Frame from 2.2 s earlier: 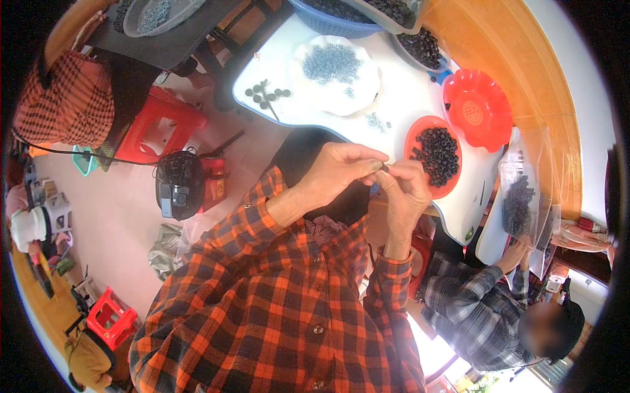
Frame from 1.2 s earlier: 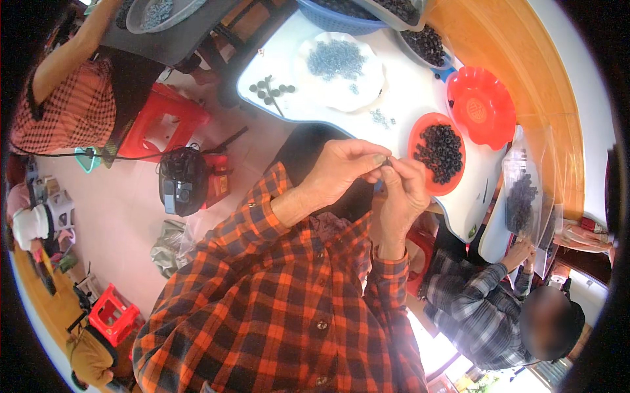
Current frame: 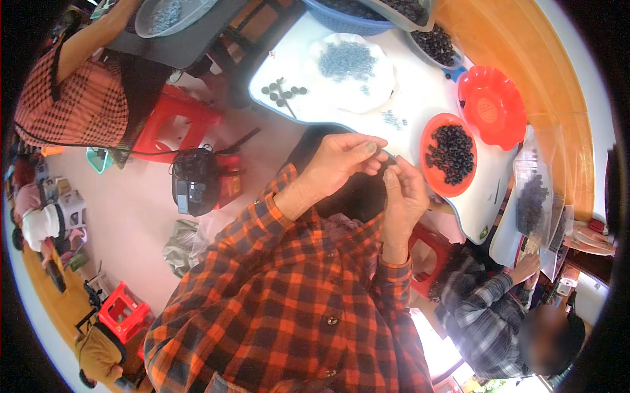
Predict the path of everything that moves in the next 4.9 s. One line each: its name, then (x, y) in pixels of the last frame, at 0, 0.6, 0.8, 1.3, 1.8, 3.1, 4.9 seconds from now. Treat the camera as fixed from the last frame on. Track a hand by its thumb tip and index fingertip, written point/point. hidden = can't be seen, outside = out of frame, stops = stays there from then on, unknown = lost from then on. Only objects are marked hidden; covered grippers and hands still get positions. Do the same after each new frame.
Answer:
left hand: (371, 146)/(383, 143) (367, 146)/(379, 143) (372, 146)/(382, 142) (391, 174)/(400, 156) (390, 175)/(400, 159) outside/(409, 16) (384, 134)/(388, 129)
right hand: (389, 171)/(397, 160) (387, 171)/(393, 160) (391, 170)/(397, 159) (399, 171)/(403, 165) (398, 175)/(403, 169) outside (393, 148)/(395, 140)

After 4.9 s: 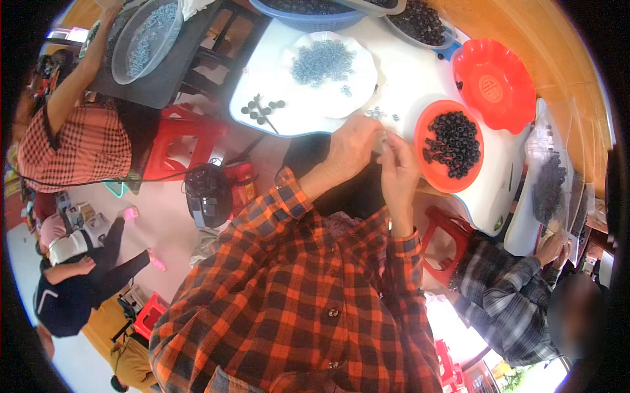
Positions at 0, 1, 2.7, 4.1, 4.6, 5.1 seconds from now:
tiny blue-grey plastic insert: hidden hidden (381, 133) (381, 163) stops
left hand: (375, 131)/(377, 126) (368, 126)/(372, 121) (380, 134)/(378, 127) (375, 160)/(377, 155) (377, 165)/(381, 158) (379, 154)/(379, 155)
right hand: (387, 146)/(388, 137) (388, 142)/(389, 135) (327, 159)/(329, 138) (389, 165)/(380, 166) (390, 164)/(380, 172) (384, 163)/(381, 168)

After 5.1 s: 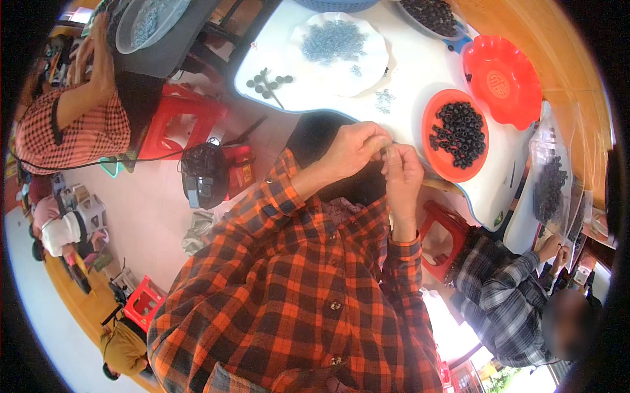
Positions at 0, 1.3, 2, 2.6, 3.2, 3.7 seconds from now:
left hand: (386, 138)/(386, 139) (384, 129)/(383, 133) (384, 130)/(382, 132) (379, 124)/(377, 142) (379, 125)/(381, 134) (379, 132)/(380, 135)
right hand: (391, 147)/(386, 153) (388, 143)/(384, 150) (386, 142)/(388, 146) (378, 142)/(387, 141) (387, 140)/(380, 145) (382, 142)/(380, 145)

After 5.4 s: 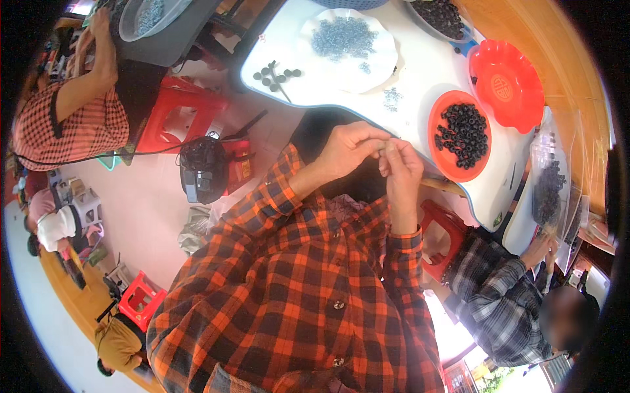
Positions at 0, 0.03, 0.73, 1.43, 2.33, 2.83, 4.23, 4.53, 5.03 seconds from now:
tiny blue-grey plastic insert: (387, 141) (387, 141) (386, 136) (399, 135) (393, 140) (391, 134) (390, 140) stops
left hand: (380, 142)/(387, 136) (380, 143)/(387, 136) (381, 126)/(381, 136) (388, 122)/(386, 117) (387, 137)/(389, 133) (385, 131)/(386, 139) outside outside outside
right hand: (391, 143)/(385, 144) (392, 143)/(385, 144) (388, 142)/(387, 142) (403, 137)/(398, 137) (398, 141)/(390, 144) (396, 138)/(393, 140) (391, 145)/(394, 147) stops

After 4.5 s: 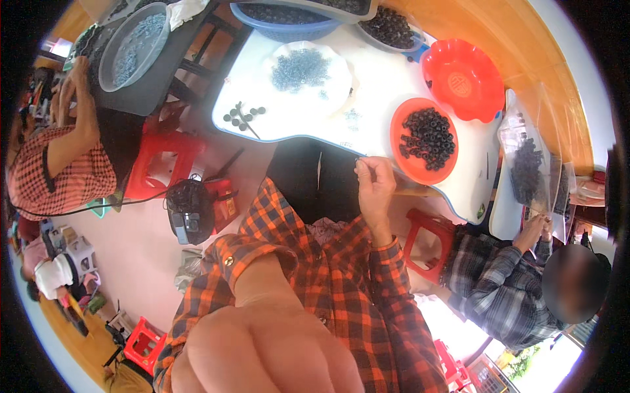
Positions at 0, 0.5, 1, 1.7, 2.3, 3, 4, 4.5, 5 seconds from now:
tiny blue-grey plastic insert: (358, 158) (358, 161) hidden hidden hidden (376, 172) (380, 166) (375, 164) (369, 163)
small black plastic cap: hidden hidden hidden hidden hidden (387, 146) (379, 161) (368, 155) (367, 161)
left hand: outside outside (424, 257)/(417, 255) (405, 138)/(411, 137) (413, 140)/(412, 134) (380, 142)/(392, 137) (372, 163)/(377, 154) (359, 151)/(367, 147) (361, 159)/(368, 156)
right hand: (360, 163)/(363, 164) (361, 165)/(363, 165) (367, 169)/(369, 167) (368, 176)/(370, 176) (368, 175)/(370, 173) (382, 177)/(382, 174) (382, 169)/(383, 166) (378, 169)/(378, 168) (370, 169)/(372, 169)

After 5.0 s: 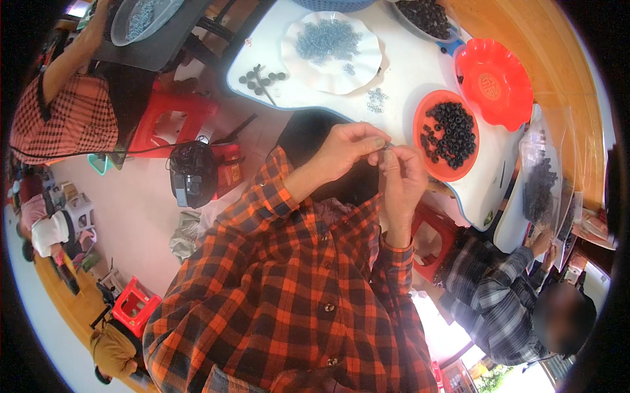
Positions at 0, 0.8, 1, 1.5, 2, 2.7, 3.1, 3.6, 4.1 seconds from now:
small black plastic cap: (386, 144) (374, 150) (374, 147) (374, 155) (374, 154) (390, 140) stops
left hand: (380, 141)/(387, 139) (372, 141)/(381, 144) (370, 139)/(379, 143) (368, 148)/(377, 149) (367, 146)/(377, 149) (383, 131)/(394, 133) (385, 133)/(396, 134) (381, 129)/(393, 132) (385, 132)/(396, 130)
right hand: (388, 153)/(390, 154) (383, 151)/(383, 156) (382, 152)/(382, 155) (409, 151)/(410, 153) (429, 128)/(430, 124) (409, 142)/(410, 139) (402, 143)/(402, 136) (397, 147)/(402, 141) unknown

